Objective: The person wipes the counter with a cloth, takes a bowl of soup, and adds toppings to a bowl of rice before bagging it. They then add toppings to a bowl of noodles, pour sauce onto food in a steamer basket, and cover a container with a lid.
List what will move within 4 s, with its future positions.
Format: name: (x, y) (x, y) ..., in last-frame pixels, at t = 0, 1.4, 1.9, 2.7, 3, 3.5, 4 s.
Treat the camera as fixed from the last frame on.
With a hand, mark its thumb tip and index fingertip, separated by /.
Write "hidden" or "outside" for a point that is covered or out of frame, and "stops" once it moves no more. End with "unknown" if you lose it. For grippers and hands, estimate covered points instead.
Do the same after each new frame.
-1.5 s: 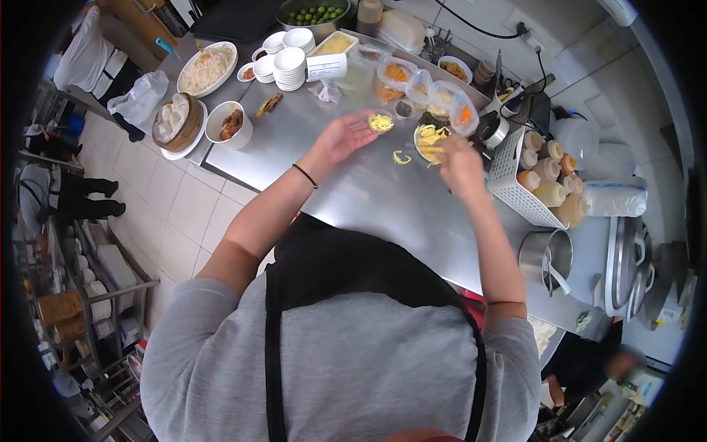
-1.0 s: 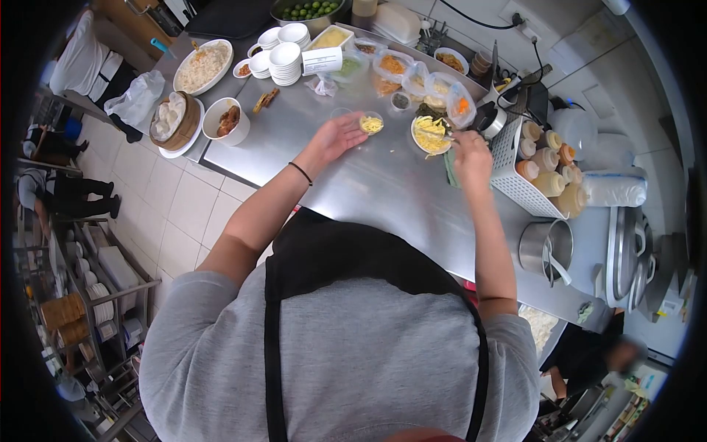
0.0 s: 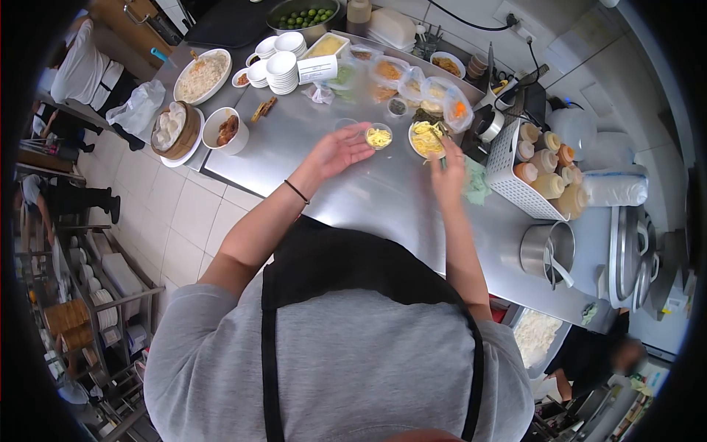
small clear cup of yellow egg strips: (379, 137) (389, 138) (392, 142) (403, 106) stops
small clear cup lid: (345, 125) (384, 133) (392, 140) (403, 104) stops
green cloth: (475, 181) (475, 181) (475, 181) (467, 171) (487, 171) (349, 155) (420, 227)
left hand: (355, 125)/(369, 123) (385, 134)/(384, 129) (390, 137)/(387, 130) (398, 102)/(390, 97) (367, 108)/(364, 107) (307, 149)/(307, 147) (180, 177)/(184, 179)
right hand: (432, 151)/(444, 135) (381, 146)/(394, 121) (391, 130)/(391, 131) (479, 174)/(484, 176) (495, 169)/(499, 169) (337, 165)/(327, 151) (426, 217)/(427, 199)

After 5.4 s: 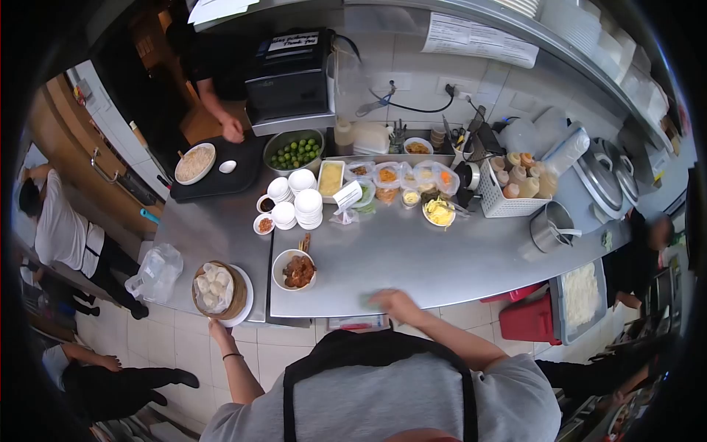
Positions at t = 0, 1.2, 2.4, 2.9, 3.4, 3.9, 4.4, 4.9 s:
green cloth: (376, 301) (435, 263) stops
bamboo steamer of dumplings on a white plate: (219, 291) (220, 287) (217, 270) (216, 269) (217, 271) (214, 271) (219, 268) (223, 263)
squeeze bottle of brown sauce: (344, 136) (340, 134) (229, 230) (241, 216) (250, 200) (352, 134) (346, 140) (336, 137)
left hand: (211, 309)/(216, 308) (215, 310)/(218, 308) (197, 284)/(202, 282) (197, 286)/(202, 283) (201, 286)/(205, 280) (199, 286)/(203, 280) (200, 284)/(206, 279) (204, 274)/(211, 269)
right hand: (383, 306)/(371, 300) (329, 141)/(344, 127) (232, 242)/(217, 218) (229, 230)/(208, 224) (237, 216)/(236, 180) (333, 138)/(356, 119) (342, 145)/(340, 137) (343, 149)/(343, 144)

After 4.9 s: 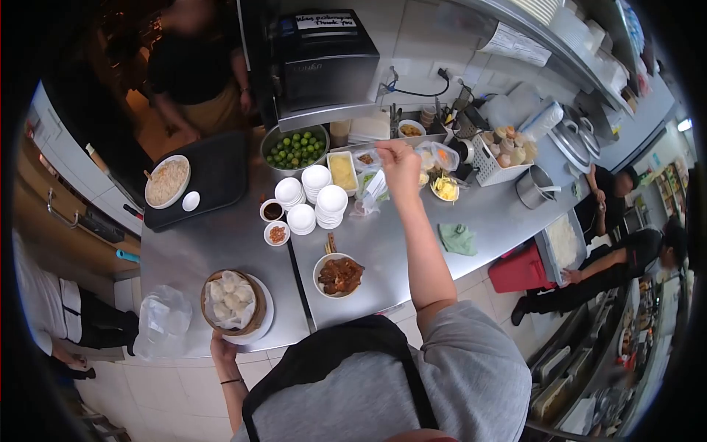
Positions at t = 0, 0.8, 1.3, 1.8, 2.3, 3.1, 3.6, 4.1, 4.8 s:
green cloth: (456, 239) (456, 239) (456, 239) (456, 239) (456, 239) (462, 263) (454, 258) (447, 254) (510, 217)
bamboo steamer of dumplings on a white plate: (233, 302) (225, 296) (218, 284) (209, 274) (201, 268) (201, 268) (201, 268) (201, 268) hidden
paper order ticket: (497, 39) (497, 39) (497, 39) (497, 39) (497, 39) (461, 20) outside outside hidden
left hand: (217, 322)/(222, 313) (221, 331)/(223, 330) (216, 316)/(218, 316) (209, 304)/(210, 303) (212, 308)/(216, 303) (528, 62)/(523, 49) unknown
right hand: (383, 149)/(381, 143) (254, 188)/(257, 187) (228, 217)/(231, 216) (235, 226)/(234, 221) (320, 216)/(311, 210) (471, 263)/(470, 256) (462, 273)/(458, 263) (454, 264)/(451, 256) (511, 218)/(512, 207)

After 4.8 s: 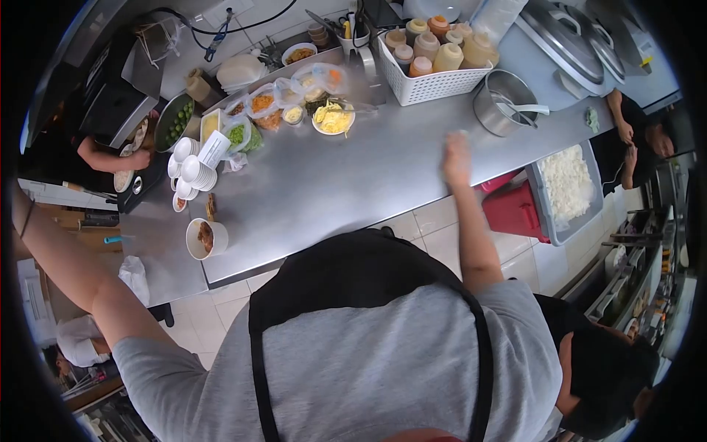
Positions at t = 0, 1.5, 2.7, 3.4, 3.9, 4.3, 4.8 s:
green cloth: (456, 144) (403, 151) stops
white paper bowl of braised meat: (205, 239) (281, 187) (284, 184) (284, 184) (274, 182) stops
large clear plastic lid: hidden hidden (504, 91) (301, 175) (267, 182) stops

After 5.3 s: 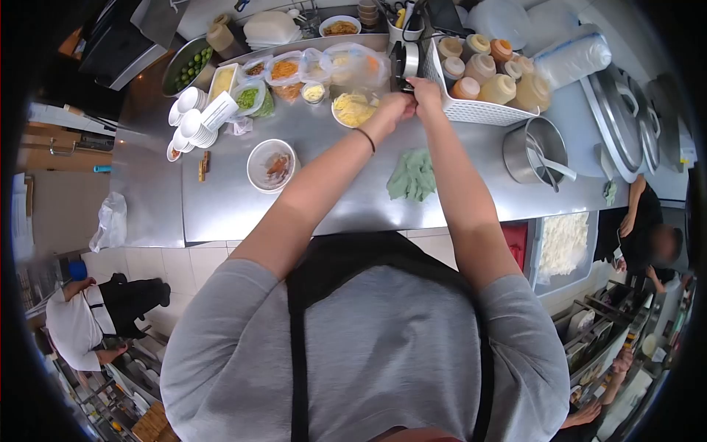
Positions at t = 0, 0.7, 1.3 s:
strip of clear tape: (409, 86) (378, 133) (276, 164)
left hand: (412, 97)/(415, 102) (358, 84)/(355, 73) (256, 158)/(256, 153)
right hand: (409, 73)/(406, 76) (393, 187)/(393, 189) (297, 177)/(304, 167)

